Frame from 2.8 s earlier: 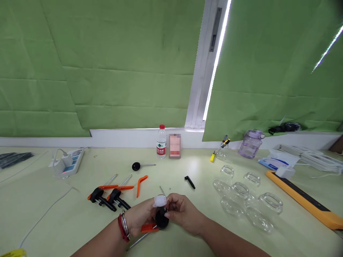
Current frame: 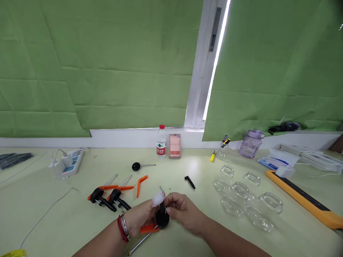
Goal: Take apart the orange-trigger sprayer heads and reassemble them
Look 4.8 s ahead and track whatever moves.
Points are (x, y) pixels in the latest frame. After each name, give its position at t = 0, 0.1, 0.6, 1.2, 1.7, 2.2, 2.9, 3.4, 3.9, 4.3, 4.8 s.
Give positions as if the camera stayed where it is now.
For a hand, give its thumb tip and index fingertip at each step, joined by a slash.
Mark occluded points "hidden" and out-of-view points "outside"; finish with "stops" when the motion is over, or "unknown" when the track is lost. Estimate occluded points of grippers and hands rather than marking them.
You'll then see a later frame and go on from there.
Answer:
assembled black sprayer head with orange trigger: (161, 219) (161, 219) (165, 212) (158, 196) (152, 218) (130, 191) (132, 204) stops
orange trigger lever: (139, 183) (139, 183) (139, 183) (139, 183) (139, 183) (139, 183) (139, 183) (143, 184) (171, 200) (177, 207) (183, 197)
left hand: (165, 192)/(175, 209) (165, 191)/(174, 208) (170, 203)/(172, 205) (164, 203)/(159, 189) (162, 208)/(164, 210) (132, 181)/(131, 180) (131, 190)/(134, 188) (140, 186)/(140, 194) (165, 213)/(175, 207) (140, 171)/(142, 171) (140, 170)/(138, 170)
right hand: (166, 211)/(165, 208) (166, 211)/(165, 207) (167, 207)/(166, 200) (170, 198)/(169, 203) (172, 203)/(168, 196) (171, 202)/(169, 198) (172, 203)/(169, 201) (173, 204)/(169, 202) (171, 202)/(165, 198) (173, 197)/(173, 200) (179, 186)/(179, 191)

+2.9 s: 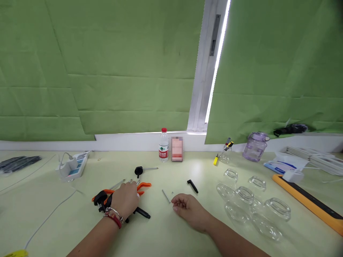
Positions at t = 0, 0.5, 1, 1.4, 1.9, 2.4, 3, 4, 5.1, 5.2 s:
orange trigger lever: (142, 186) (145, 187) (172, 204) (179, 212) (185, 202) (185, 200) (189, 198) (188, 200) (185, 206) (185, 205)
black sprayer body with metal nozzle tube: (139, 171) (139, 171) (139, 171) (141, 170) (140, 169) (146, 165) (161, 187) (164, 192) (169, 204) (169, 206)
left hand: (134, 193)/(136, 192) (142, 189)/(142, 198) (167, 217)/(178, 211) (143, 174)/(145, 174) (143, 173)/(141, 173) (146, 172)/(146, 172) (160, 200)/(158, 200) (164, 208)/(162, 206) (171, 222)/(170, 205) (170, 223)/(169, 207)
right hand: (174, 207)/(172, 205) (175, 208)/(172, 206) (173, 206)/(168, 202) (175, 202)/(176, 204) (181, 190)/(182, 195) (183, 188)/(183, 193) (186, 184)/(185, 191) (185, 188)/(180, 187) (181, 202)/(175, 195) (179, 204)/(175, 195)

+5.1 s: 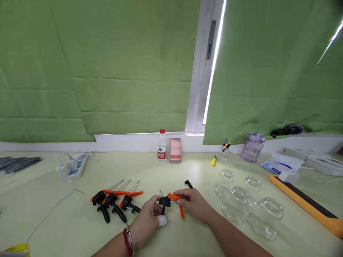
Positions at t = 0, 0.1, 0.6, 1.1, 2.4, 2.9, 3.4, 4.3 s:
orange trigger lever: (180, 203) (179, 203) (179, 204) (177, 202) (170, 211) (171, 211) (166, 199) (157, 185)
black sprayer body with metal nozzle tube: (165, 202) (164, 204) (164, 205) (164, 207) (167, 218) (167, 218) (159, 205) (152, 194)
small metal spring rod: (161, 193) (161, 193) (161, 193) (161, 193) (161, 193) (161, 193) (160, 196) (159, 200)
left hand: (167, 220)/(167, 204) (166, 221)/(166, 206) (165, 220)/(165, 206) (167, 219)/(164, 207) (169, 230)/(172, 211) (168, 204)/(171, 211) (159, 197)/(162, 196) (150, 189)/(154, 188)
right hand: (177, 201)/(172, 195) (175, 203)/(172, 195) (175, 203)/(172, 197) (175, 205)/(170, 198) (171, 219)/(165, 208) (170, 221)/(164, 209) (175, 203)/(171, 190) (169, 220)/(161, 211)

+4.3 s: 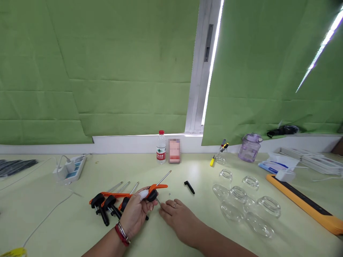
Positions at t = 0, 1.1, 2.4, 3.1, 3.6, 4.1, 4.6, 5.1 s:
orange trigger lever: (157, 187) (175, 206) (174, 213) (173, 214) (171, 216) (170, 216) hidden hidden
black sprayer body with metal nozzle tube: (152, 196) (168, 213) (174, 221) (174, 222) (173, 223) (172, 222) (169, 222) (169, 224)
small metal spring rod: (159, 202) hidden (171, 209) (171, 209) hidden hidden hidden hidden
left hand: (150, 190)/(154, 190) (166, 204)/(168, 202) (173, 208)/(180, 216) (172, 208)/(179, 218) (172, 208)/(176, 218) (172, 210)/(176, 216) (169, 207)/(171, 216) (169, 220)/(171, 214)
right hand: (169, 222)/(161, 213) outside (175, 202)/(172, 203) (174, 204)/(170, 206) (173, 207)/(169, 210) (173, 210)/(168, 213) (171, 216)/(164, 216) (170, 229)/(162, 224)

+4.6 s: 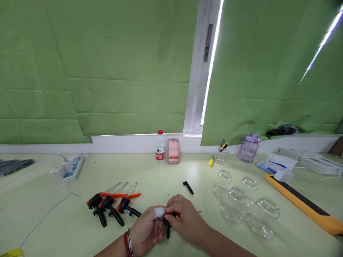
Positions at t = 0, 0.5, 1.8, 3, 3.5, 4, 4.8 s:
orange trigger lever: hidden hidden (164, 197) (158, 190) (159, 191) stops
black sprayer body with metal nozzle tube: (167, 223) (168, 225) (160, 206) (154, 200) (155, 201) stops
small metal spring rod: hidden hidden (165, 217) (161, 209) (162, 210) stops
black L-shaped plastic valve piece: (188, 187) (188, 187) (188, 186) (179, 203) (175, 210) stops
left hand: (167, 207)/(169, 216) (167, 220)/(169, 214) (167, 208)/(165, 205) (160, 199)/(159, 199) (161, 200)/(160, 201) (162, 202)/(161, 202) (162, 203)/(161, 202)
right hand: (169, 217)/(162, 217) (168, 230)/(160, 225) (188, 190)/(185, 184) (184, 208)/(177, 205) (182, 216)/(175, 212) (181, 216)/(174, 212) (178, 216)/(174, 213)

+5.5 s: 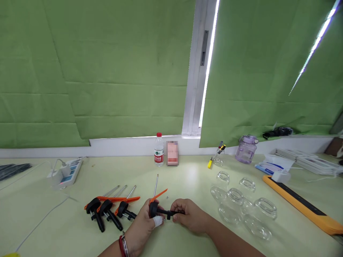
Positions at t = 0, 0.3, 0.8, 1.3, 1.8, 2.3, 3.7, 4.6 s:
black L-shaped plastic valve piece: (174, 213) (173, 213) (172, 214) (171, 213) (171, 212) (171, 212) (171, 214) (167, 215)
right hand: (176, 220)/(171, 216) (175, 221)/(172, 216) (174, 220)/(170, 217) (174, 219)/(169, 217) (174, 217)/(170, 216) (173, 217)/(169, 216) (172, 218)/(162, 214) (168, 214)/(163, 212)

